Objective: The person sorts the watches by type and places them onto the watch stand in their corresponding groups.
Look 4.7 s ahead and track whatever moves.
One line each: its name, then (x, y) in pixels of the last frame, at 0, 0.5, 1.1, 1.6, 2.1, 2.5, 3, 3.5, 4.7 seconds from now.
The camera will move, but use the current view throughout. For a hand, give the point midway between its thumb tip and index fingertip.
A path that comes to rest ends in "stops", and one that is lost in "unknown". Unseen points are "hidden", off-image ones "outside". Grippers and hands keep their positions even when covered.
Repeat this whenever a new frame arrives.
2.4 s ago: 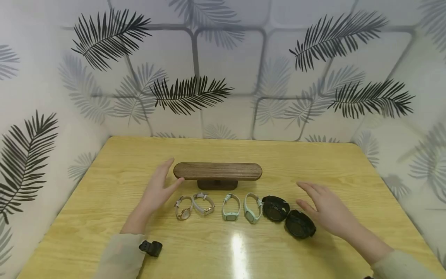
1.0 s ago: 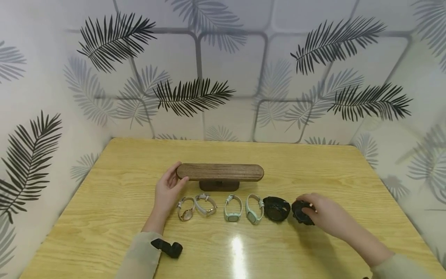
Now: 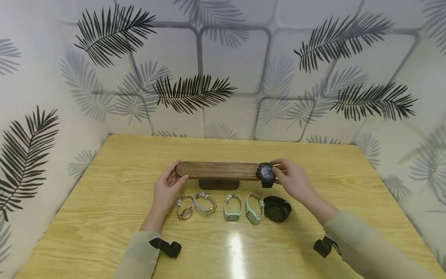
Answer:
black digital sports watch: (266, 174) (257, 171) (246, 170) (238, 170) stops
black digital sports watch: (277, 208) (277, 208) (277, 208) (277, 208) (277, 208) (277, 208) (275, 211) (281, 192) (261, 172)
right hand: (269, 164) (258, 161) (247, 168) (239, 169) (246, 170) (262, 196) (266, 204) (274, 183) (259, 164)

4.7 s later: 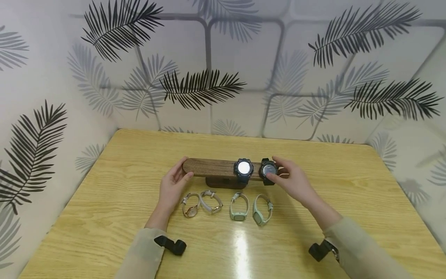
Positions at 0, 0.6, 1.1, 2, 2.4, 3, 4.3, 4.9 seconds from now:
black digital sports watch: (269, 171) (264, 171) (260, 170) stops
small rose-gold watch with pale strap: (190, 206) (190, 206) (190, 206) (190, 206) (190, 206) (190, 206) (191, 201) (175, 173)
right hand: (267, 163) (261, 164) (258, 164) (264, 169) stops

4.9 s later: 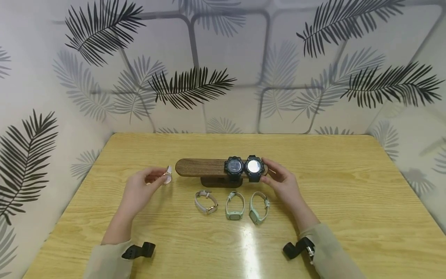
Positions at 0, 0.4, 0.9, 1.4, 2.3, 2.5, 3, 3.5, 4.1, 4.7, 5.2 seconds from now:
small rose-gold watch with pale strap: (168, 175) (172, 168) (177, 167) (181, 170) (188, 167) (193, 168) (206, 168) (217, 169) stops
left hand: (174, 171) (176, 163) (182, 165) (184, 170) (193, 166) (197, 167) (210, 167) (219, 168) (222, 167) (215, 174) (216, 202)

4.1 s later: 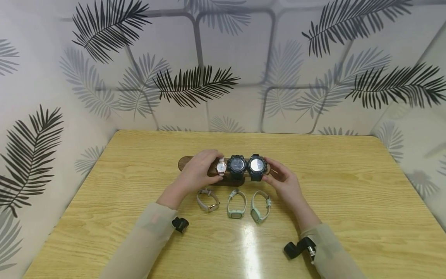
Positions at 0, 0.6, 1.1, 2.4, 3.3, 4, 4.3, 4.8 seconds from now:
round white-dial watch with pale strap: (208, 201) (208, 201) (212, 202) (188, 177) (174, 158) (180, 162) stops
left hand: (224, 165) (217, 172) (218, 200) (193, 175) (180, 154) (186, 160) (185, 161) (187, 164)

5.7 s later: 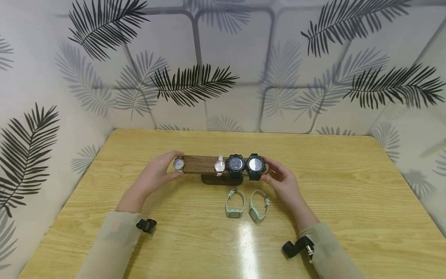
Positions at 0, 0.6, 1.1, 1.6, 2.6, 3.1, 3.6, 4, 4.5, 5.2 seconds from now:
round white-dial watch with pale strap: (179, 164) (181, 163) (180, 162) (181, 162) (190, 164) (200, 165) (208, 166) stops
left hand: (188, 163) (191, 161) (187, 159) (189, 161) (196, 163) (207, 163) (214, 164) (215, 164) (217, 160) (237, 198)

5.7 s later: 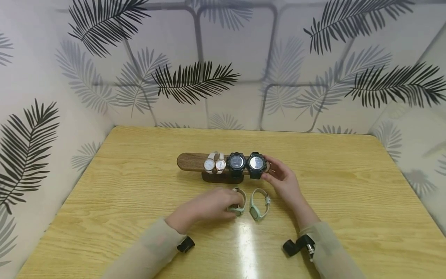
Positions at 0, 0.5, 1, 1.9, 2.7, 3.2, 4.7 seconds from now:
mint green square watch: (238, 203) (240, 206) (224, 180) (179, 155) (181, 160) (180, 160) (195, 162)
left hand: (238, 206) (241, 202) (223, 178) (182, 152) (184, 155) (186, 157) (199, 161)

